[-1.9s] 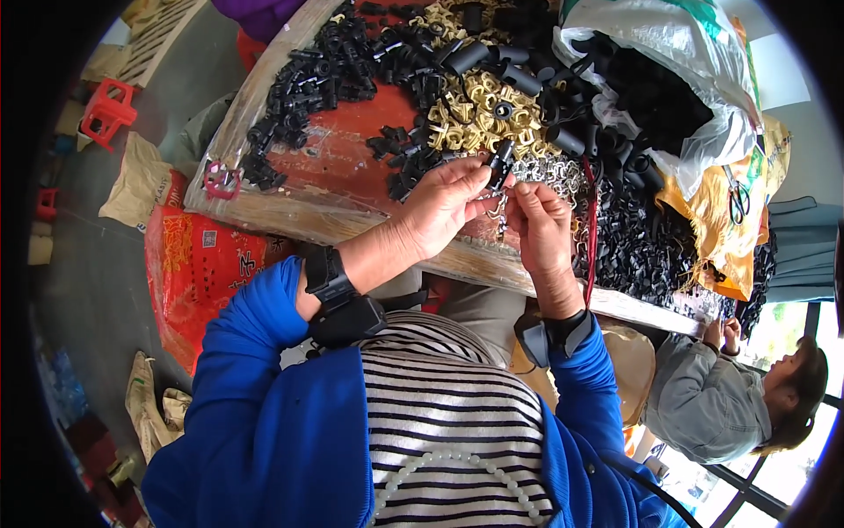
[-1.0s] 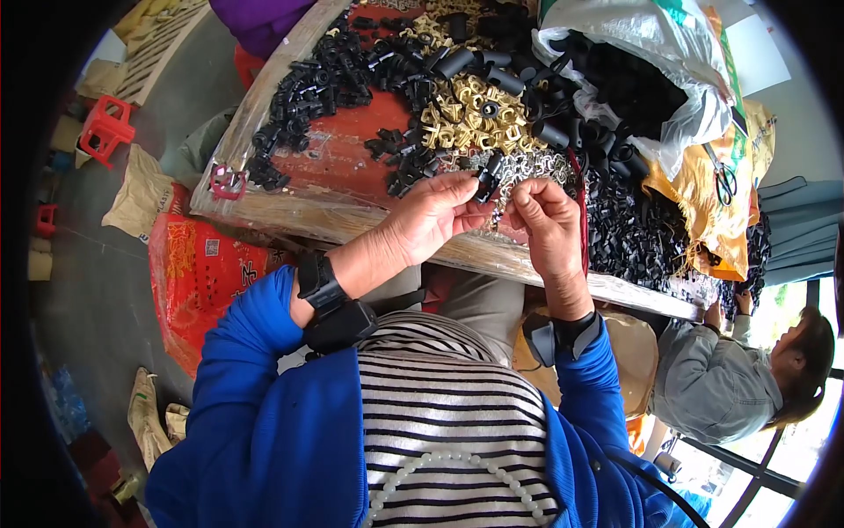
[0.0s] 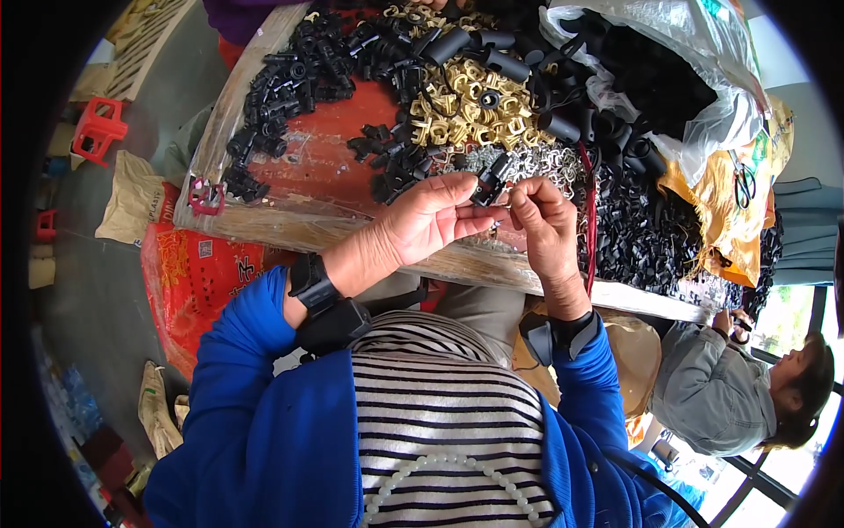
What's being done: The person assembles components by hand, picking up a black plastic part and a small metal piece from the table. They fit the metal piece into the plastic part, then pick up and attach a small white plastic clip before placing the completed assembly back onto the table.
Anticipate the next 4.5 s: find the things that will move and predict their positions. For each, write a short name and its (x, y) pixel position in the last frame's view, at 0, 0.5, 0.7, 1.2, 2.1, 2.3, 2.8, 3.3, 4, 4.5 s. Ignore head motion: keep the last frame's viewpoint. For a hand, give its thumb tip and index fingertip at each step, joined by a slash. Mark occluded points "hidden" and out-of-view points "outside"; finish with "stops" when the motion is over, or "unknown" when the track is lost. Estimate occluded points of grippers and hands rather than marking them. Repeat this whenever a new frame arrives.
black plastic core part: (492, 180) (494, 220) (492, 225) (492, 208) (500, 223) (499, 220) (494, 201) (479, 270) (471, 200) (409, 170)
cream plastic clip: hidden hidden hidden hidden hidden (510, 238) (519, 221) (485, 281) (467, 207) (406, 179)
small metal wire piece: (508, 189) (495, 231) (488, 237) (491, 209) hidden hidden hidden hidden hidden hidden
left hand: (465, 179)/(488, 180) (468, 219)/(488, 218) (468, 218)/(486, 221) (476, 204)/(488, 211) (475, 221)/(493, 222) (478, 215)/(498, 219) (482, 196)/(489, 204) (484, 261)/(492, 262) (462, 203)/(470, 206) (398, 176)/(409, 177)
right hand: (514, 195)/(512, 198) (503, 231)/(512, 233) (499, 239)/(504, 244) (548, 210)/(559, 199) (498, 261)/(503, 237) (499, 254)/(502, 230) (515, 230)/(518, 208) (493, 297)/(489, 263) (552, 212)/(554, 200) (458, 163)/(466, 157)

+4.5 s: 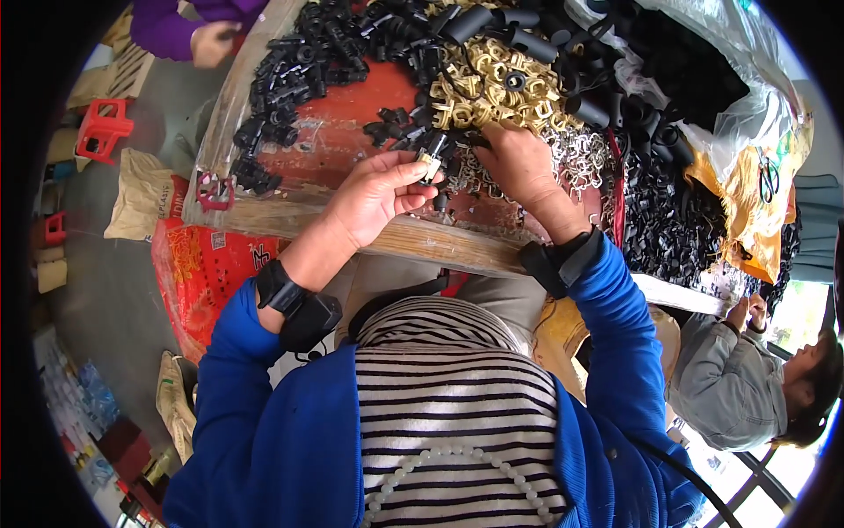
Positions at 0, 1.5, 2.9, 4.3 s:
black plastic core part: (431, 157) (501, 188) (503, 203) (499, 262)
black plastic tube sleeve: hidden hidden (648, 175) (524, 271)
cream plastic clip: (429, 166) (504, 184) (495, 208) hidden
left hand: (420, 163)/(431, 164) (486, 184)/(501, 187) (488, 197)/(500, 197) (503, 241)/(512, 237)
right hand: (482, 147)/(491, 140) (504, 193)/(516, 175) (659, 185)/(662, 160) (553, 252)/(544, 229)

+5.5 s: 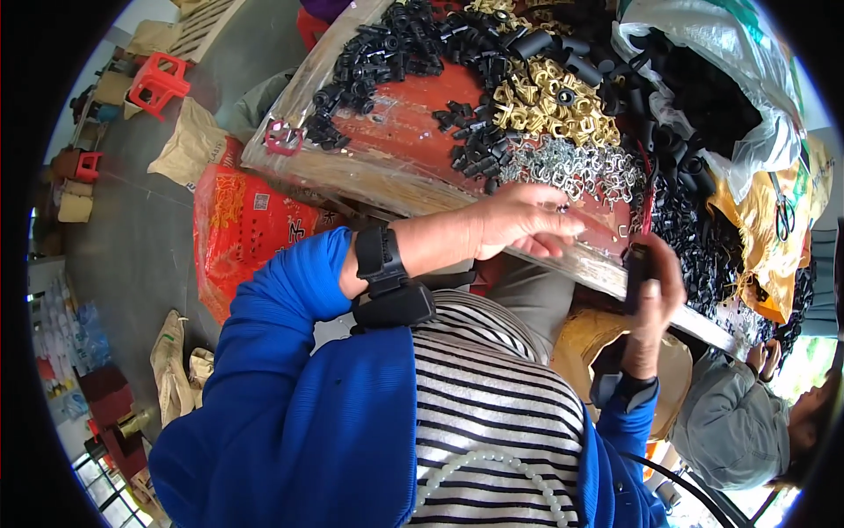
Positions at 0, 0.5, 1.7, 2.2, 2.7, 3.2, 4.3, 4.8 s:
left hand: (577, 227)/(578, 220) (463, 93)/(462, 85) (471, 114)/(461, 106) (543, 171)/(541, 164) (534, 166)/(532, 159) (529, 171)/(530, 171) (534, 172)/(530, 171) (531, 165)/(530, 164)
right hand: (651, 284)/(650, 237) (682, 359)/(686, 358) (552, 199)/(555, 189) (551, 167)/(548, 158) (542, 171)/(540, 163) (542, 185)/(547, 174) (539, 178)/(544, 170) (538, 173)/(542, 165)

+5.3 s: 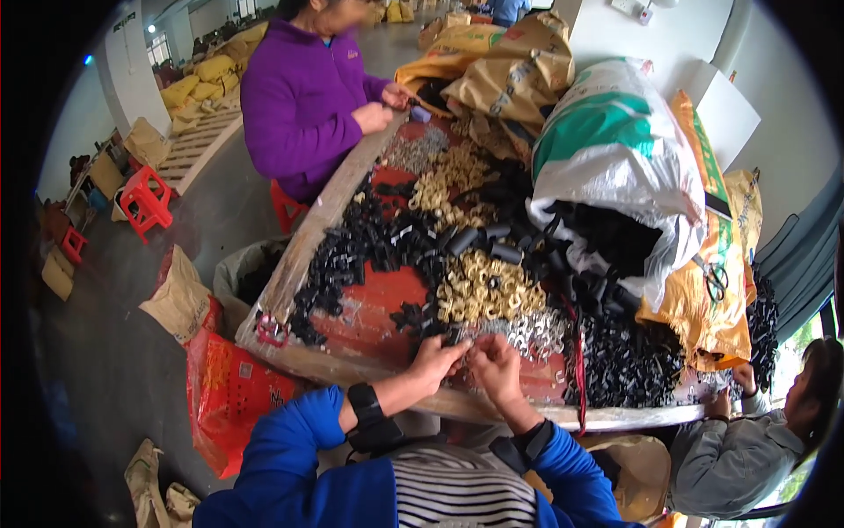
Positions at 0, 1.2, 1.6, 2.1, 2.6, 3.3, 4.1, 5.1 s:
black plastic core part: (452, 342) (466, 336) (469, 336) (473, 326) (476, 343) (473, 364) (477, 358) (475, 357)
small metal wire piece: hidden (477, 345) (482, 356) (467, 350) (475, 359) (473, 369) (477, 362) hidden
left hand: (468, 342)/(468, 347) (461, 320)/(479, 330) (461, 329)/(476, 330) (463, 318)/(483, 322) (465, 333)/(484, 338) (474, 354)/(480, 360) (471, 353)/(480, 360) (466, 353)/(477, 357)
right hand: (473, 350)/(477, 345) (482, 348)/(486, 330) (482, 361)/(491, 343) (468, 358)/(475, 356) (475, 368)/(482, 364) (481, 371)/(479, 366) (526, 344)/(530, 337) (530, 352)/(536, 349)

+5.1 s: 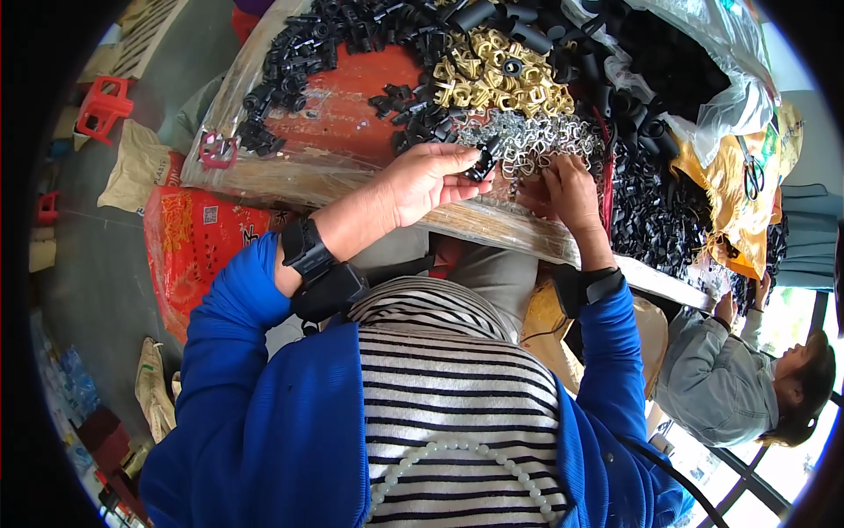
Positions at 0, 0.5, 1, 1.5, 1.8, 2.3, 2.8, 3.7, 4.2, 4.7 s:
black plastic core part: (484, 158) (497, 147) (511, 153) (512, 138) (515, 145) (521, 184) (524, 173) (504, 178) (450, 108) (479, 120)
small metal wire piece: hidden (554, 160) (516, 177) (519, 162) (535, 167) (537, 195) (528, 182) (501, 189) hidden hidden
left hand: (472, 151)/(487, 160) (486, 139)/(499, 146) (496, 148)/(514, 153) (492, 135)/(509, 139) (495, 142)/(510, 147) (503, 174)/(519, 183) (507, 164)/(519, 176) (493, 174)/(506, 180) (437, 112)/(448, 115) (460, 124)/(477, 126)
right hand: (549, 169)/(557, 167) (553, 162)/(556, 162) (524, 180)/(528, 176) (527, 161)/(522, 169) (541, 168)/(536, 176) (543, 194)/(546, 195) (530, 180)/(537, 182) (509, 194)/(515, 184) (476, 102)/(478, 102) (515, 148)/(511, 152)

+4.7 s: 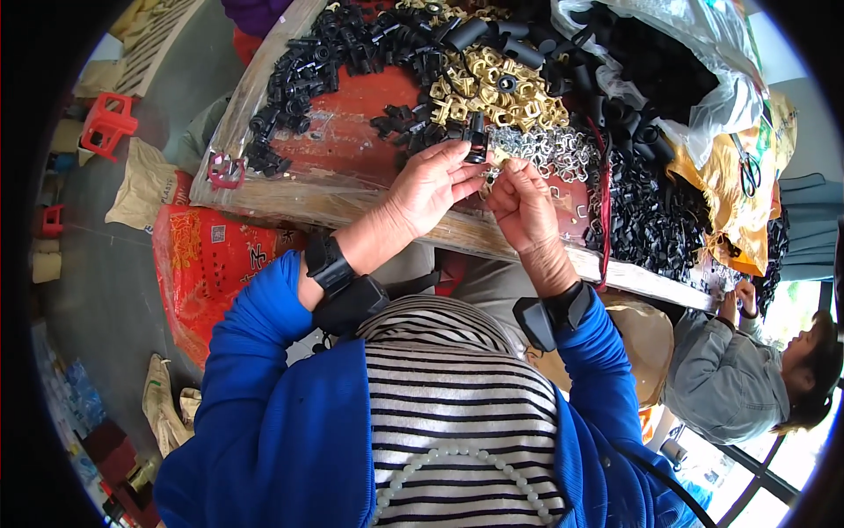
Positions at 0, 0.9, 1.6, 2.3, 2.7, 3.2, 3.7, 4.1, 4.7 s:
black plastic core part: (476, 139) (485, 145) (501, 194) (491, 179) (497, 181) (505, 183) (526, 209) (523, 221) (499, 177)
cream plastic clip: (498, 161) (508, 175) (504, 192) (492, 179) (499, 182) (507, 185) (522, 216) (512, 199) (497, 178)
small black plastic piece: hidden hidden hidden hidden (577, 212) (552, 194) (541, 209) (530, 219) hidden
left hand: (458, 144)/(475, 145) (471, 147)/(484, 149) (491, 181)/(503, 193) (483, 173)/(493, 181) unknown
right hand: (512, 165)/(509, 169) (516, 182)/(519, 178) (520, 191)/(521, 188) (589, 232)/(594, 224) (581, 211)/(578, 203) (561, 189)/(554, 184) (532, 216)/(540, 194) (521, 227)/(538, 200) (607, 128)/(613, 106)

